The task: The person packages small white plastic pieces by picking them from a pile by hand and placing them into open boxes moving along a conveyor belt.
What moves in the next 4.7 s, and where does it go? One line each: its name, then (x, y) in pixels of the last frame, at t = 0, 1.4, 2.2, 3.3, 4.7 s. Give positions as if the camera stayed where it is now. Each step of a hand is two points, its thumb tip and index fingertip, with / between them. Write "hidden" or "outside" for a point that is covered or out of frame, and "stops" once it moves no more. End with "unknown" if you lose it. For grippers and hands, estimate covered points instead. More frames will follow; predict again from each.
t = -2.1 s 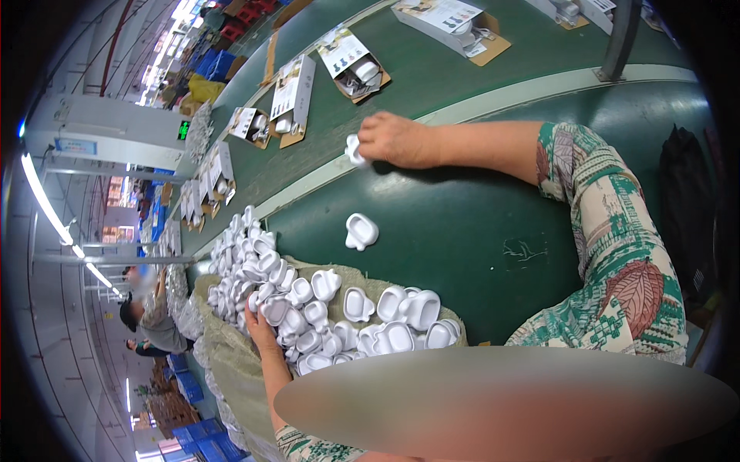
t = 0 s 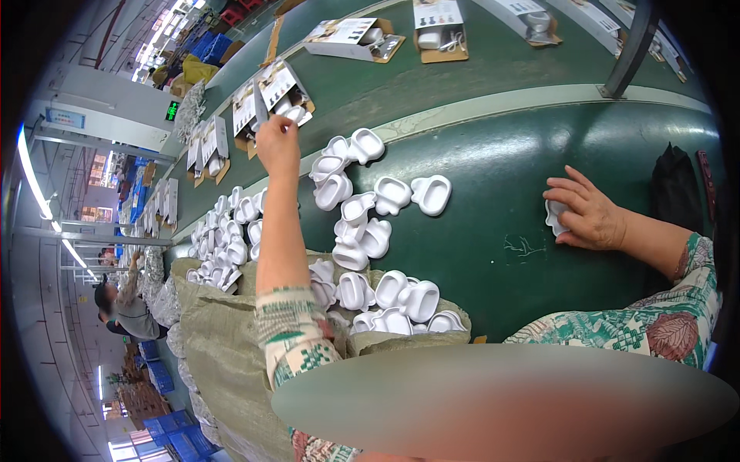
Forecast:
white plastic piece: (557, 216) (384, 125) hidden hidden hidden
white plastic piece: (294, 114) (381, 53) (381, 53) hidden hidden
white plastic piece: (367, 144) (338, 146) (373, 63) hidden hidden
white plastic piece: (432, 194) (432, 194) (432, 194) (428, 171) (464, 57)
white plastic piece: hidden hidden hidden (331, 192) (393, 41)
left hand: (293, 124)/(288, 125) (342, 169)/(338, 161) (371, 64)/(360, 57) (336, 130)/(332, 126) (377, 57)/(372, 54)
right hand: (566, 239)/(568, 220) (403, 137)/(398, 130) (520, 12)/(517, 9) (445, 182)/(438, 179) (473, 72)/(475, 69)

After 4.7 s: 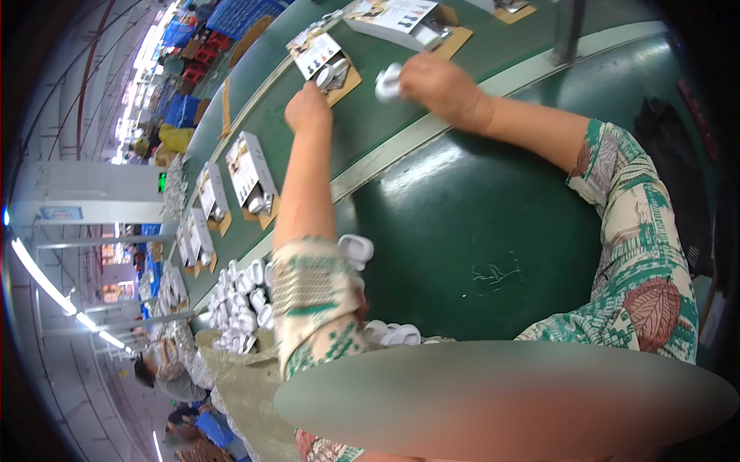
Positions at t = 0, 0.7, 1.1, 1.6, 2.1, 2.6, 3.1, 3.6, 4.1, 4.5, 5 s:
white plastic piece: (355, 251) (355, 251) (369, 208) (371, 160) hidden hidden hidden hidden hidden hidden hidden
white plastic piece: hidden (319, 269) (318, 254) (311, 253) (267, 219) (270, 178) (288, 157) (288, 157) (288, 157) (288, 157) hidden
white plastic piece: hidden (308, 207) (308, 207) (308, 207) (308, 207) (308, 207) (296, 199) (303, 200) (273, 176) (290, 126) (316, 100)
white plastic piece: hidden hidden (331, 219) (331, 219) (331, 219) (308, 205) (337, 79) (383, 49) (383, 49) hidden hidden
white plastic piece: hidden hidden (305, 226) (305, 226) (305, 226) (305, 226) (305, 226) (305, 226) (320, 217) (317, 211) (314, 204)
green woven sack: (249, 393) (273, 395) (250, 407) stops
left hand: (318, 96)/(312, 95) (328, 272)/(308, 254) (327, 247)/(309, 236) (353, 255)/(346, 251) (268, 230)/(267, 233) (265, 174)/(262, 176) (297, 197)/(293, 198) (303, 211)/(300, 204) (278, 179)/(272, 176) (289, 128)/(281, 125) (236, 242)/(226, 244)
right hand: (408, 92)/(409, 87) (433, 41)/(419, 34) (404, 206)/(379, 201) (398, 152)/(394, 147) (373, 114)/(362, 109) (330, 200)/(322, 195) (354, 74)/(347, 73) (325, 110)/(320, 108) (342, 223)/(334, 218) (336, 225)/(325, 223) (335, 216)/(331, 212)

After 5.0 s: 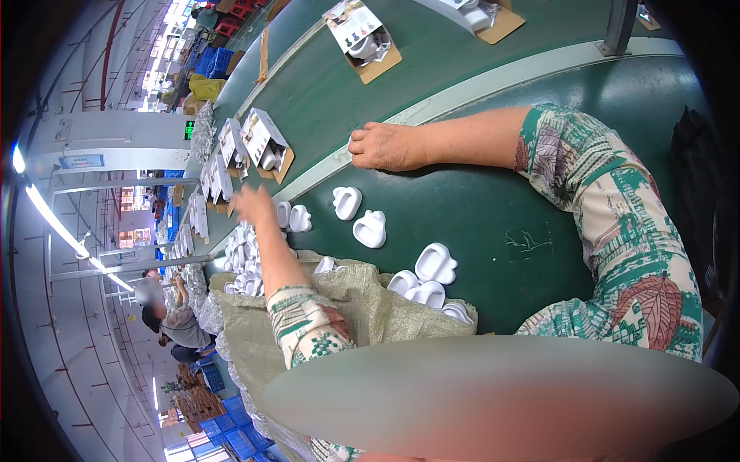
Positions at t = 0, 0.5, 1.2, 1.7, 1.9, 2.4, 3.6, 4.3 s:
white plastic piece: (353, 146) (356, 147) (339, 121) (360, 91) (377, 73) (415, 50) hidden hidden
white plastic piece: hidden (322, 185) (367, 170) (367, 170) (367, 170) (361, 173) (392, 19) hidden
white plastic piece: hidden (302, 190) (331, 157) (355, 132) (351, 132) (278, 139) (355, 72) (355, 72)
white plastic piece: hidden hidden (303, 189) (303, 189) (303, 189) (303, 189) (303, 189) (342, 124)
white plastic piece: hidden hidden hidden hidden hidden hidden (303, 215) (330, 156)
open white cardboard box: (267, 144) (267, 144) (310, 96) (337, 77) (356, 59) (396, 37) (396, 37) hidden
left hand: (262, 187)/(250, 188) (303, 198)/(295, 192) (323, 122)/(310, 116) (357, 147)/(350, 140) (352, 148)/(343, 140) (283, 146)/(275, 146) (308, 216)/(297, 207) (322, 189)/(313, 175)
right hand: (370, 164)/(366, 160) (372, 161)/(369, 158) (361, 122)/(359, 118) (369, 90)/(366, 90) (378, 57)/(372, 55) (379, 182)/(368, 175) (393, 16)/(392, 11) (360, 128)/(354, 126)

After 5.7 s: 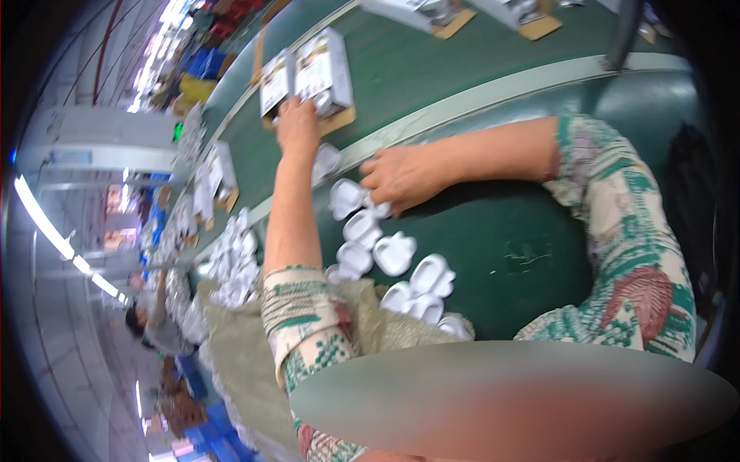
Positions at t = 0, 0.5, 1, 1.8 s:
white plastic piece: (378, 201) (349, 210) (335, 165) hidden
left hand: (309, 116)/(308, 112) (319, 100)/(309, 93) (296, 220)/(282, 209) (294, 221)/(287, 217)
right hand: (393, 218)/(385, 203) (364, 209)/(358, 207) (353, 169)/(346, 168) (378, 40)/(375, 35)

